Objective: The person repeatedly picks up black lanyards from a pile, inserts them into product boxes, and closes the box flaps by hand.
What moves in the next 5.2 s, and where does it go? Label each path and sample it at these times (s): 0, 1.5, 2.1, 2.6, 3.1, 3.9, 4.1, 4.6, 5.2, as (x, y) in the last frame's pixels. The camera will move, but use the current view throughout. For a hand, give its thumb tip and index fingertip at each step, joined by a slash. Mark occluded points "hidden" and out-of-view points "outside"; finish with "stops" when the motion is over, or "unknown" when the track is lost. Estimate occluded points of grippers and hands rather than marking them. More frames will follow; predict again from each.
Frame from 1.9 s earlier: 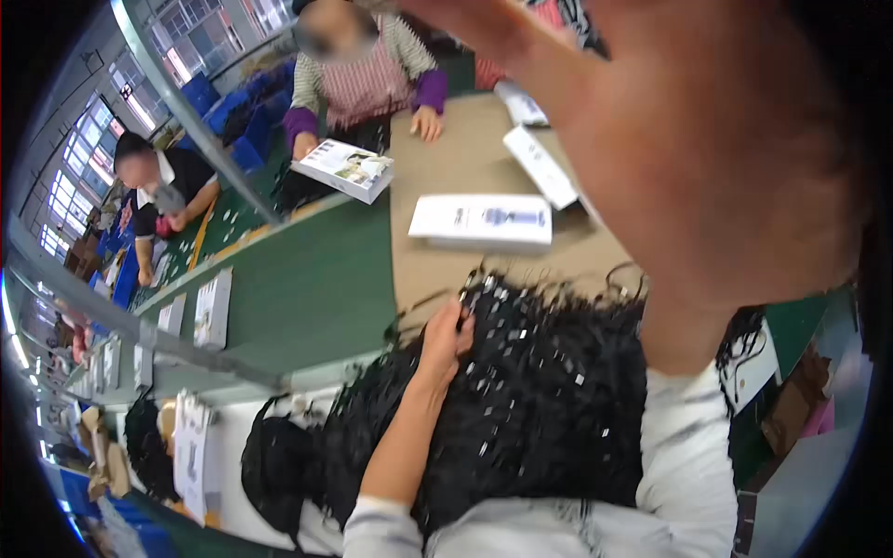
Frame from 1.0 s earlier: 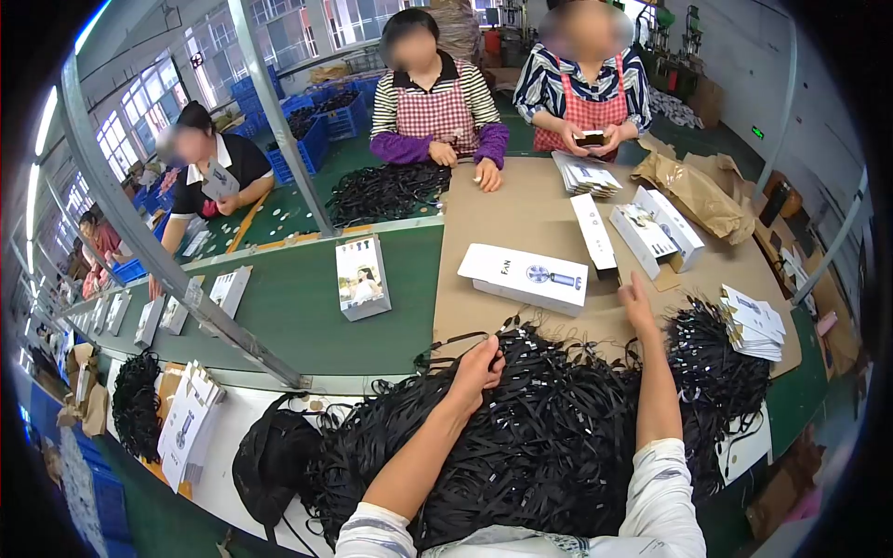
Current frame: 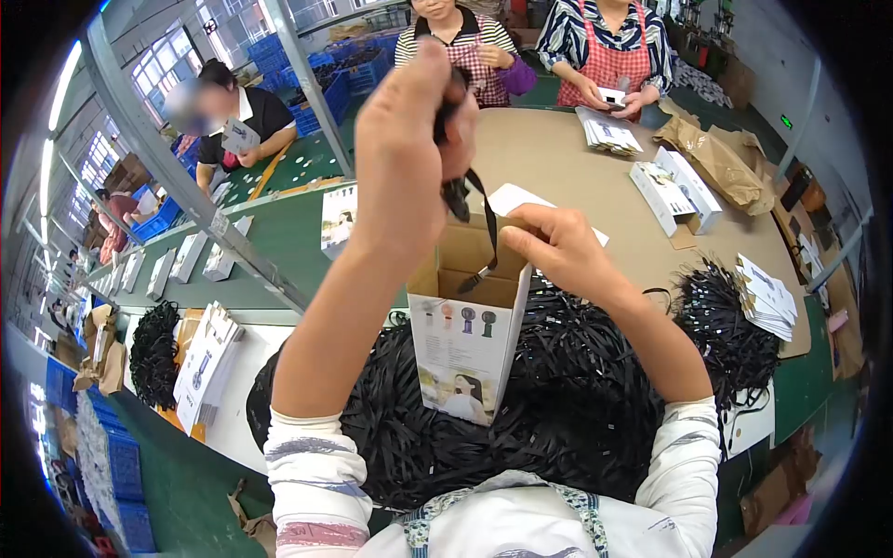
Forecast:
white fan box: (467, 321) (374, 233) stops
white fan box: (533, 211) (533, 211) (533, 211) (533, 211) (533, 211) (546, 216) (520, 206) (477, 294) (445, 220)
black lanyard: hidden hidden (461, 308) (448, 327) (478, 263) (420, 245) (380, 229) (382, 213) hidden
left hand: (431, 51)/(451, 116) (309, 338)/(303, 350) (458, 314)/(454, 322) (448, 226)/(483, 248) (454, 243)/(465, 254) (407, 218)/(401, 226) (352, 178)/(367, 196) (350, 134)/(366, 177) (458, 300)/(448, 278)
right hand: (511, 233)/(511, 230) (518, 301)/(514, 292) (513, 280)/(526, 246) (451, 422)/(463, 409) (526, 296)/(534, 311) (568, 247)/(560, 209) (553, 252)/(553, 207) (535, 320)/(506, 286) (487, 264)/(484, 228)

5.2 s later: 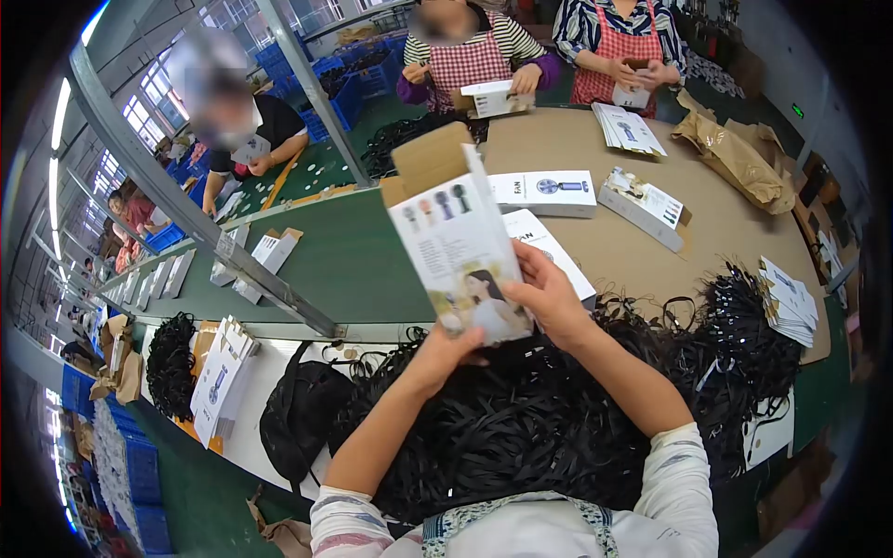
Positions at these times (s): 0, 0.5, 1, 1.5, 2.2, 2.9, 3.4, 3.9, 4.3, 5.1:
white fan box: (458, 248) (352, 246) (246, 273) stops
white fan box: (547, 254) (547, 254) (547, 254) (547, 254) (532, 248) (542, 286) (525, 327) (449, 253) (380, 244) (359, 259)
black lanyard: hidden hidden (474, 297) (406, 341) (451, 286) (391, 282) (456, 263) hidden hidden hidden
left hand: (475, 324)/(465, 297) (379, 286)/(368, 277) (469, 309)/(466, 309) (397, 162)/(420, 169) (441, 270)/(438, 290) (350, 215)/(373, 248) (450, 209)/(444, 215) (465, 304)/(470, 297) (391, 281)/(373, 284) (461, 307)/(459, 312)
right hand: (506, 288)/(502, 246) (515, 312)/(512, 292) (501, 317)/(504, 283) (432, 486)/(438, 472) (540, 289)/(553, 253) (595, 297)/(561, 294) (595, 333)/(543, 325) (512, 269)/(486, 257) (499, 303)/(493, 295) (491, 306)/(485, 277)

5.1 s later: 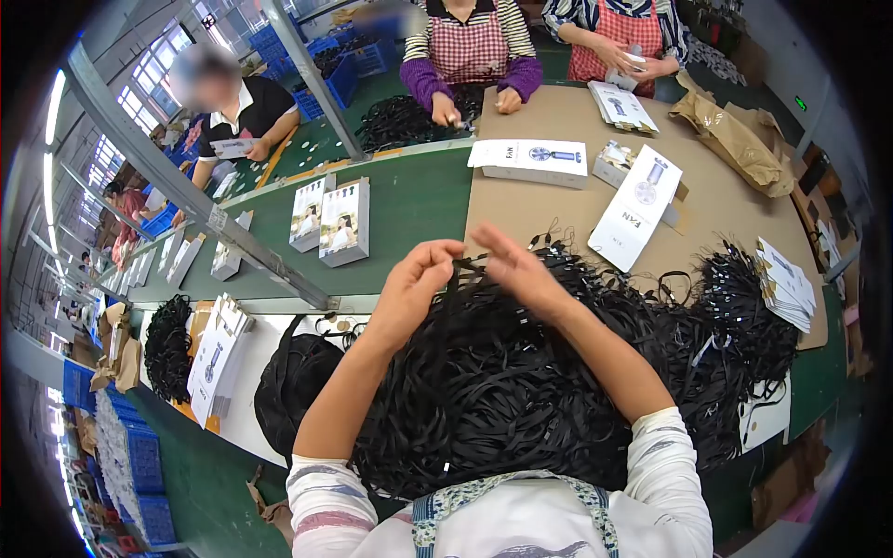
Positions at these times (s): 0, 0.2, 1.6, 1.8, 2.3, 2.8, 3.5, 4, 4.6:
white fan box: (635, 206) (635, 206) (650, 220) (644, 216) (587, 204) (516, 312) (480, 239) (289, 223) (289, 223)
black lanyard: (459, 268) (475, 270) (495, 278) (491, 272) (464, 240) (475, 241) hidden hidden hidden
left hand: (452, 270)/(450, 275) (467, 206)/(477, 210) (481, 245)/(490, 263) (478, 245)/(489, 265) (435, 196)/(460, 232) (503, 226)/(485, 216) (427, 288)/(425, 274) (424, 265)/(419, 259) (419, 301)/(406, 301)
right hand: (483, 271)/(477, 244) (453, 357)/(427, 316) (642, 270)/(623, 236) (618, 263)/(614, 225) (587, 198)/(584, 180) (527, 216)/(503, 222) (573, 198)/(546, 196) (542, 271)/(540, 266) (524, 277)/(537, 239)

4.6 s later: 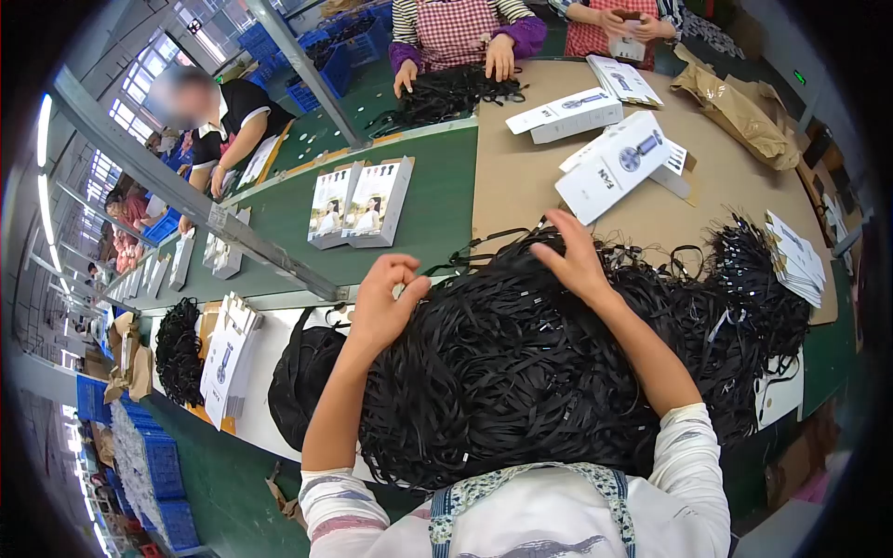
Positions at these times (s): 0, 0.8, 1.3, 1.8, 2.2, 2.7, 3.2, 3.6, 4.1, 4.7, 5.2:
white fan box: (614, 167) (614, 167) (606, 155) (538, 182) (561, 248) (517, 229) (376, 201) (277, 197) stops
black lanyard: (423, 278) (512, 275) (444, 263) (399, 203) (501, 207) hidden hidden hidden hidden hidden hidden
black lanyard: hidden hidden hidden hidden hidden hidden hidden (460, 286) (441, 281) (525, 271) (475, 268)
left hand: (427, 285)/(414, 286) (482, 269)/(498, 293) (429, 223)/(437, 249) (365, 144)/(391, 196) (529, 217)/(496, 208) (498, 315)/(490, 277) (356, 237)/(356, 237) (469, 286)/(459, 285) (408, 147)/(439, 172) (508, 314)/(495, 319) (534, 212)/(513, 231)
right hand: (535, 255)/(545, 216) (535, 282)/(546, 290) (590, 214)/(587, 205) (564, 188)/(555, 177) (566, 199)/(541, 195) (554, 181)/(536, 165) (550, 251)/(547, 236) (548, 254)/(546, 241) (450, 381)/(442, 395) (572, 246)/(574, 245) (470, 347)/(468, 325)

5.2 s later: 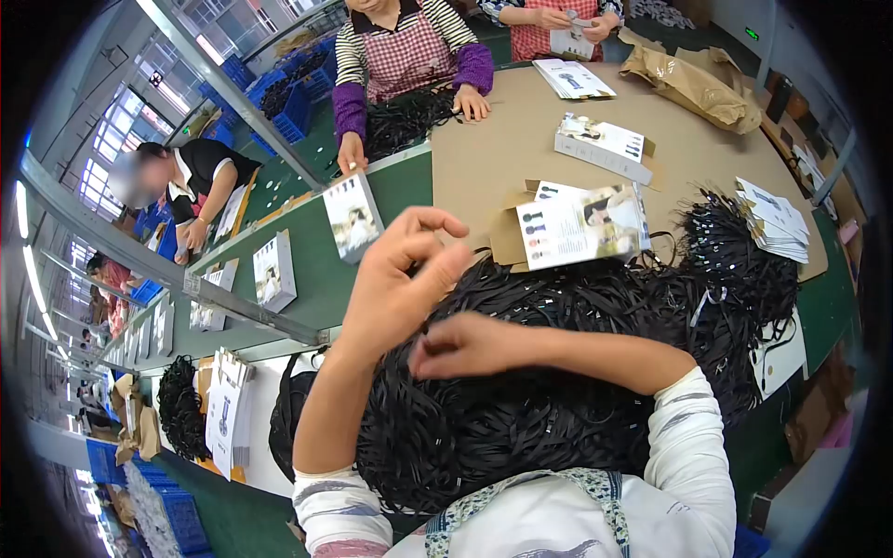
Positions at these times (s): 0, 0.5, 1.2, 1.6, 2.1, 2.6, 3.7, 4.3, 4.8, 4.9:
white fan box: (579, 227) (579, 227) (559, 246) (533, 250) (466, 245) (344, 217) (176, 339) stops
black lanyard: (420, 307) (476, 327) (400, 264) (419, 254) (431, 245) hidden hidden hidden hidden hidden
left hand: (459, 248)/(445, 269) (470, 331)/(476, 361) (379, 242)/(378, 258) (406, 237)/(405, 249) (416, 267)/(384, 226) (376, 274)/(368, 269) (411, 364)/(403, 360) (409, 363)/(405, 358) (413, 405)/(413, 396) (412, 404)/(412, 396)
right hand: (433, 380)/(430, 358) (503, 271)/(511, 272) (570, 279)/(542, 209) (566, 294)/(521, 229) (518, 302)/(494, 216) (422, 303)/(425, 226) (471, 301)/(453, 266) stops

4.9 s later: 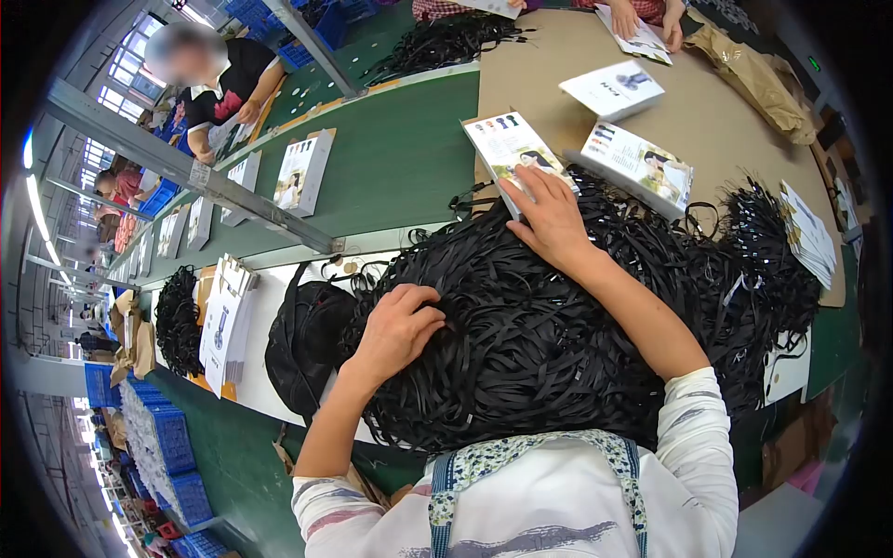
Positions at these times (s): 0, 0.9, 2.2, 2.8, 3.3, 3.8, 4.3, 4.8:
white fan box: (519, 162) (519, 162) (519, 162) (507, 163) (481, 196) (482, 154) (401, 110) (352, 142)
black lanyard: (440, 308) (513, 222) (448, 215) (390, 182) (313, 103) (421, 129) hidden hidden
left hand: (435, 325)/(436, 316) (493, 250)/(494, 287) (362, 121)/(414, 224) (357, 136)/(383, 151) (261, 40)/(288, 47) (397, 135)/(380, 126) (443, 192)/(428, 169) (395, 191)/(385, 186)
right hand: (516, 224)/(506, 181) (545, 196)/(573, 227) (457, 264)/(469, 137) (503, 203)/(522, 133) (561, 252)/(510, 168) (551, 235)/(529, 139) (450, 201)/(462, 124) (485, 211)/(476, 195)

